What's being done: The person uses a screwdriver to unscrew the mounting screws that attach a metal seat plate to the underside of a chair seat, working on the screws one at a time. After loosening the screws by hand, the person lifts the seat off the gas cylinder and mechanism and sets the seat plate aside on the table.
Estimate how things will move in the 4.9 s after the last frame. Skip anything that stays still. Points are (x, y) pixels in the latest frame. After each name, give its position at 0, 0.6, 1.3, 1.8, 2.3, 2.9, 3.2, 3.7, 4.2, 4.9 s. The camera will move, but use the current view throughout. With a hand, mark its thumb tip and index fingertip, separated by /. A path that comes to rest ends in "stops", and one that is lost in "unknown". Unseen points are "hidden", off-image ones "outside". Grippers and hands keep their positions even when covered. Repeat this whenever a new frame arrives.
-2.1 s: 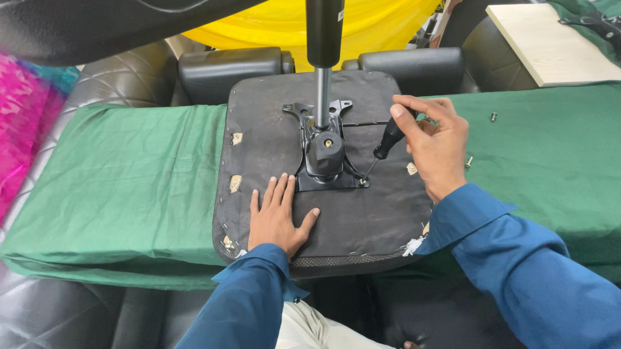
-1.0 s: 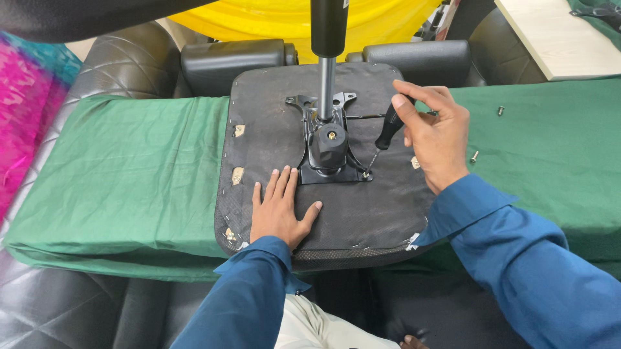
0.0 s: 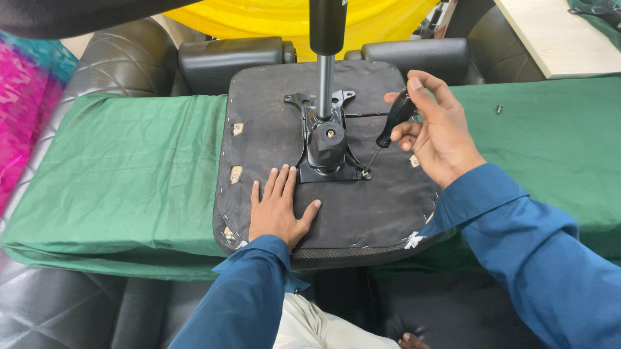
right hand: (419, 79)/(407, 80) (422, 77)/(404, 97) (420, 75)/(396, 96) (420, 73)/(397, 99) (410, 79)/(398, 95) (404, 87)/(405, 84) (408, 90)/(405, 78) (403, 89)/(397, 78) (400, 91)/(393, 77) (396, 89)/(397, 86)

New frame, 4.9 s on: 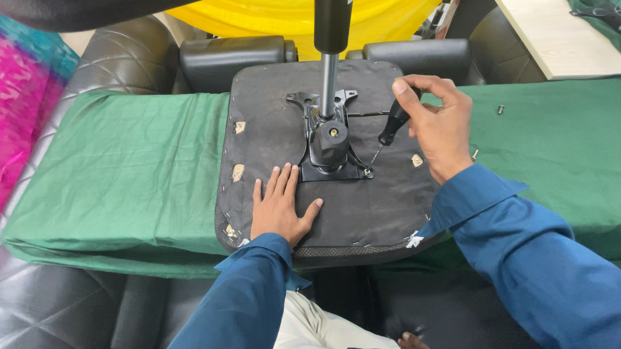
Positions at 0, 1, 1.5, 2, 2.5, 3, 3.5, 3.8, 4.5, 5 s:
right hand: (399, 88)/(400, 85) (412, 87)/(405, 76) (416, 90)/(408, 77) (419, 85)/(409, 74) (414, 86)/(409, 73) (419, 88)/(414, 70) (418, 87)/(407, 75) (406, 83)/(405, 80) (414, 85)/(411, 70) (413, 80)/(413, 68)

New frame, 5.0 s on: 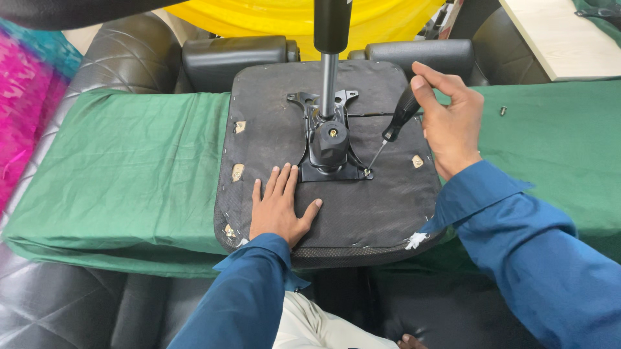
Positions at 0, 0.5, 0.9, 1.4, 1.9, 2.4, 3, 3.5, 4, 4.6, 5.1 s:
right hand: (414, 80)/(414, 68) (411, 80)/(412, 76) (412, 81)/(409, 78) (409, 85)/(405, 78) (407, 82)/(404, 76) (408, 82)/(405, 75) (411, 80)/(406, 73) (407, 82)/(404, 72) (416, 83)/(408, 72) (412, 81)/(404, 75) (398, 80)/(396, 76)

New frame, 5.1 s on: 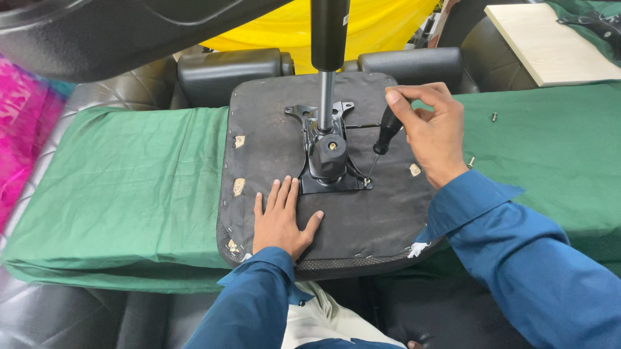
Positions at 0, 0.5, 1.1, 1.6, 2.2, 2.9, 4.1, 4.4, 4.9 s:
right hand: (394, 95)/(391, 90) (401, 97)/(398, 89) (419, 99)/(405, 85) (411, 101)/(403, 93) (402, 98)/(402, 88) (402, 97)/(397, 88) (414, 95)/(405, 83) (403, 95)/(401, 89) (404, 99)/(403, 89)

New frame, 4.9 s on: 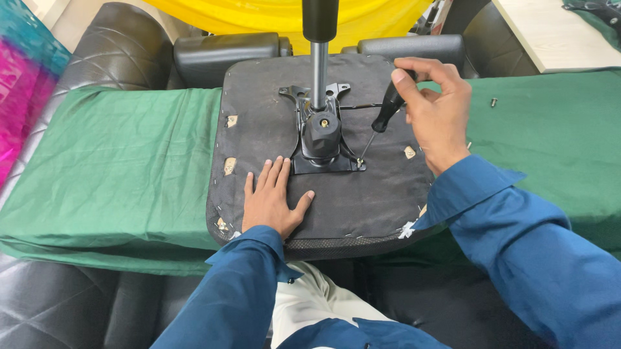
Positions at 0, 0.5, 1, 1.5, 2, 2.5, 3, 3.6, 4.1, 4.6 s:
right hand: (398, 74)/(398, 64) (403, 75)/(395, 62) (411, 76)/(398, 63) (409, 69)/(394, 68) (405, 66)/(399, 64) (404, 68)/(398, 64) (409, 67)/(404, 59) (398, 67)/(400, 63) stops

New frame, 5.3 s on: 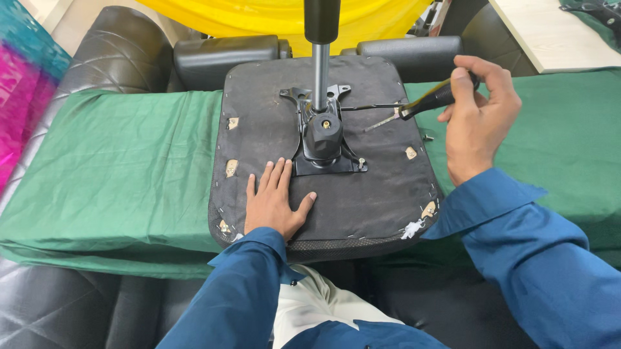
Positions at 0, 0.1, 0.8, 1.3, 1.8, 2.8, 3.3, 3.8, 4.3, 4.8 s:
black-handled screwdriver: (415, 108) (423, 110) (405, 149) (390, 137) stops
right hand: (456, 73)/(455, 65) (465, 85)/(460, 80) (399, 177)/(405, 160) (363, 158)/(369, 151) (359, 164)/(361, 158) (362, 167)/(357, 163) (372, 152)/(376, 146) (445, 134)/(450, 134) (433, 147)/(440, 161) (435, 137)/(441, 144)

